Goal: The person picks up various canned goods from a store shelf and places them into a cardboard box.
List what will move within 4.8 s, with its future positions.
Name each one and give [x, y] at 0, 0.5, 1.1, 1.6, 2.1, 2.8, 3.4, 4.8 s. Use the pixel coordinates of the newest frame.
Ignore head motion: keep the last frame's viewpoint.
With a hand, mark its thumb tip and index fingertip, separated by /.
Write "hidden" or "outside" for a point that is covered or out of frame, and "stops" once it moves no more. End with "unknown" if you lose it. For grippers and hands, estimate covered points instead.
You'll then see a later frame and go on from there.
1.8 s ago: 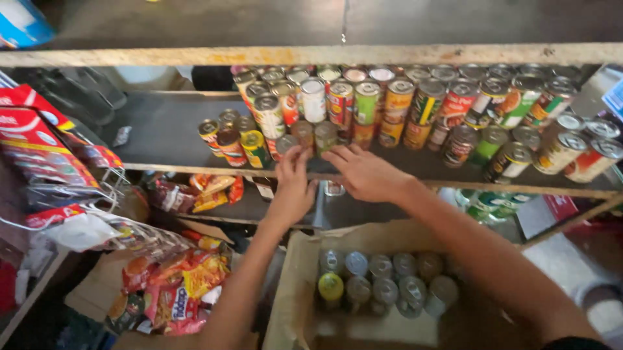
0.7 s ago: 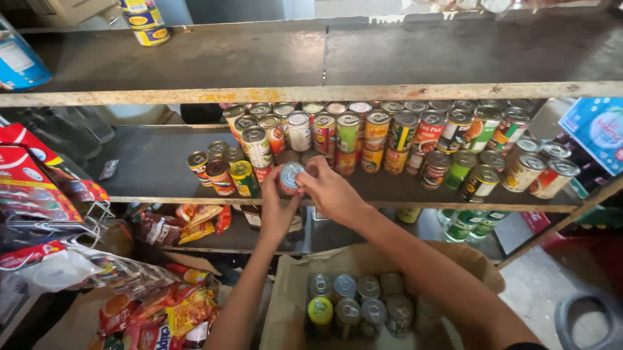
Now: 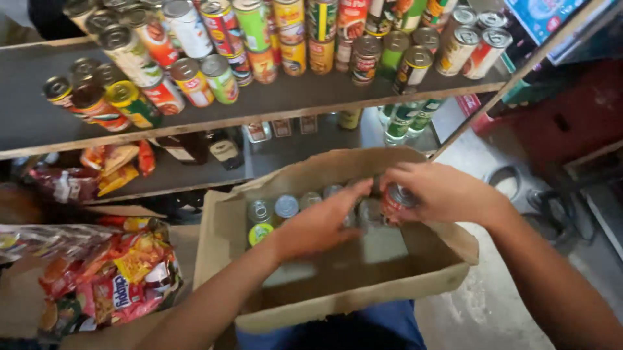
red can with silver lid: [399, 199] [396, 219] [389, 226] [374, 234] stops
cream-labelled can: [131, 56] [131, 56] [131, 56] [131, 56] [131, 56] [163, 91] [265, 236] [263, 287]
light green and white can: [220, 79] [220, 79] [220, 79] [220, 79] [220, 79] [220, 79] [220, 79] [224, 99]
left hand: [360, 236]/[367, 183] [325, 252]/[359, 227] [322, 256]/[358, 227] [300, 196]/[301, 143] [205, 126]/[181, 104] [132, 94]/[162, 78] [245, 220]/[244, 199] [273, 145]/[260, 113]
right hand: [393, 218]/[381, 190] [399, 227]/[383, 209] [387, 222]/[376, 207] [324, 161]/[311, 152] [176, 100]/[134, 49] [171, 108]/[174, 86] [277, 256]/[254, 215] [245, 129]/[229, 100]

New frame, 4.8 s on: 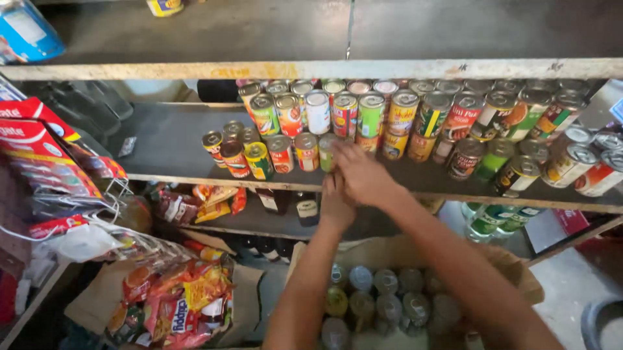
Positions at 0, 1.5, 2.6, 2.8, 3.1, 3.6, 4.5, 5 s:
light green and white can: [329, 153] [355, 329] outside hidden hidden hidden hidden hidden
light green can: [370, 115] [370, 115] [370, 115] [370, 115] [370, 115] [370, 113] [383, 163] [380, 161]
left hand: [357, 199]/[352, 168] [314, 334]/[319, 321] [376, 199]/[381, 168] [377, 188]/[379, 158] [369, 181]/[358, 152] [355, 177]/[344, 148] [355, 189]/[361, 160] [352, 180]/[350, 157]
right hand: [344, 180]/[337, 154] [363, 349]/[337, 304] [387, 203]/[379, 194] [390, 187]/[380, 172] [388, 178]/[386, 156] [369, 131]/[374, 106] [377, 172]/[389, 157] [370, 169]/[383, 153]

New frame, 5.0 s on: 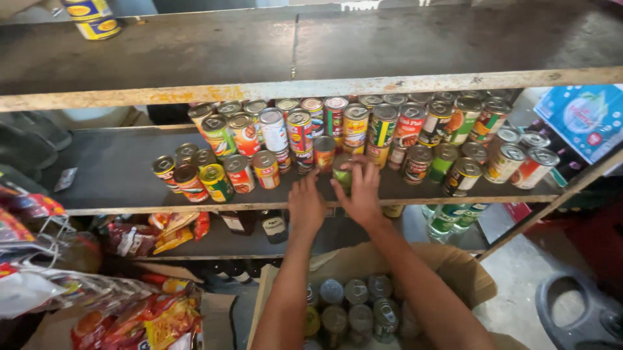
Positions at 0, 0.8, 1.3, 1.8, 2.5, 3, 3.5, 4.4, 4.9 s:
red and yellow Family's can: [300, 131] [300, 143] [320, 177] [319, 176] [319, 175] [319, 175] [319, 175] [304, 178] [279, 175]
yellow-orange can: [355, 125] [355, 125] [355, 125] [355, 125] [356, 116] [359, 126] [374, 144] [354, 168] [329, 172]
dark green can with yellow stripe: [383, 125] [383, 125] [383, 125] [383, 125] [384, 122] [386, 131] [401, 141] [377, 166] [352, 172]
left hand: [318, 192]/[314, 170] [315, 186]/[291, 161] [307, 195]/[288, 159] [306, 193]/[302, 168] [359, 135]/[359, 109] [363, 132]/[360, 122] [369, 140]/[364, 130] [347, 172]/[348, 156] [333, 174]/[323, 161]
right hand: [334, 181]/[345, 164] [303, 156]/[313, 148] [329, 181]/[332, 169] [324, 182]/[326, 164] [387, 139]/[393, 112] [379, 140]/[392, 126] [408, 151]/[413, 137] [374, 178]/[389, 148] [348, 184]/[364, 156]

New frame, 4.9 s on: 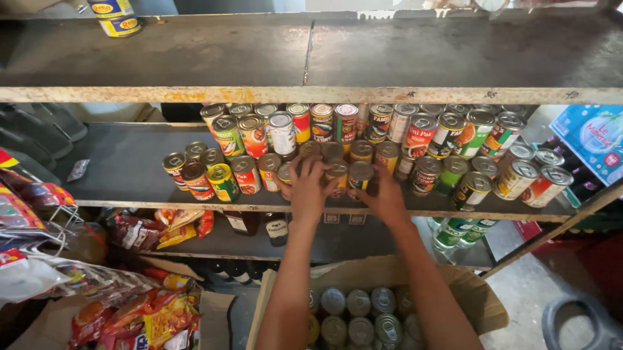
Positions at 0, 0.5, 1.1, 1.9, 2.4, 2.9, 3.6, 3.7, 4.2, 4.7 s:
light green can: hidden [335, 163] [309, 177] stops
red Uni Pak can: [419, 135] [419, 135] [418, 143] [384, 177] [385, 177] [381, 170] hidden hidden hidden [377, 174]
dark Young's Town can: [424, 176] [424, 176] [426, 175] [428, 175] [406, 178] [406, 171] [371, 302] [357, 327] outside outside
left hand: [340, 181]/[331, 167] [351, 180]/[332, 156] [375, 198]/[369, 157] [371, 196]/[378, 166] [372, 198]/[380, 165] [370, 193]/[371, 159] outside outside outside [344, 275]/[347, 257]
right hand: [354, 192]/[372, 164] [361, 185]/[376, 158] [420, 149]/[422, 140] [426, 165]/[427, 154] [409, 180]/[411, 175] [392, 182]/[418, 150] [388, 327]/[346, 286] outside/[335, 318] outside/[335, 343] [364, 251]/[354, 234]

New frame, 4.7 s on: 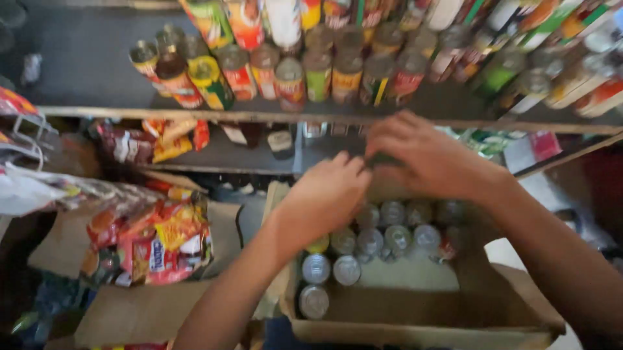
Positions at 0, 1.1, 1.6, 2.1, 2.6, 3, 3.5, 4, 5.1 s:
open cardboard box for cans: [409, 262] [409, 262] [409, 262] [409, 262] [409, 262] [390, 260] [376, 253] [355, 247] [367, 252]
red Uni Pak can: [409, 76] [434, 73] [374, 241] [356, 309] [312, 210] stops
left hand: [355, 199]/[359, 181] [366, 154]/[373, 122] [325, 274]/[327, 260] [321, 296]/[323, 287] outside/[369, 343] outside/[356, 343] [270, 255]/[284, 256] [260, 195]/[268, 200] [306, 262]/[309, 260]
right hand: [382, 175]/[372, 155] [418, 85]/[451, 61] [380, 263]/[359, 209] [368, 309]/[341, 308] [409, 203]/[407, 161] [406, 181]/[412, 178] [442, 206]/[453, 200] [448, 237]/[457, 242] [441, 234]/[465, 223]

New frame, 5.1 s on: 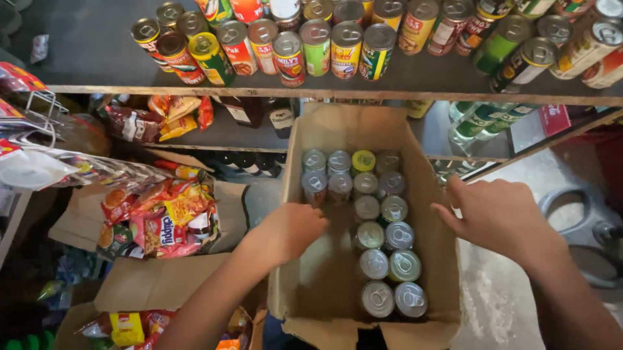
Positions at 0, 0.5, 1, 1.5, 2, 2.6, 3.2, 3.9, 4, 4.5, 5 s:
light green can: [315, 48] [315, 48] [315, 48] [315, 48] [315, 48] [315, 48] [315, 48] [315, 48] [315, 48] [315, 48] [300, 48]
yellow-orange can: [346, 51] [346, 51] [346, 51] [346, 51] [346, 51] [346, 51] [356, 63] [310, 210] [309, 210] stops
dark green can with yellow stripe: [376, 52] [376, 52] [385, 67] [336, 202] [336, 206] stops
left hand: [305, 237]/[308, 235] [360, 87]/[364, 66] [358, 119]/[361, 81] [307, 229]/[315, 232] [314, 218]/[311, 223] [344, 101]/[339, 73] [347, 151]/[342, 127] [310, 255]/[310, 254] [308, 253]/[310, 250] [319, 217]/[322, 207] [314, 107]/[316, 72]
right hand: [438, 209]/[463, 199] [395, 60]/[397, 38] [372, 83]/[396, 75] [342, 217]/[314, 192] [352, 221]/[328, 206] [374, 58]/[361, 28] [351, 81]/[377, 20] [322, 225]/[304, 199] [328, 219]/[304, 194] [337, 187]/[306, 175] [313, 75]/[292, 26]

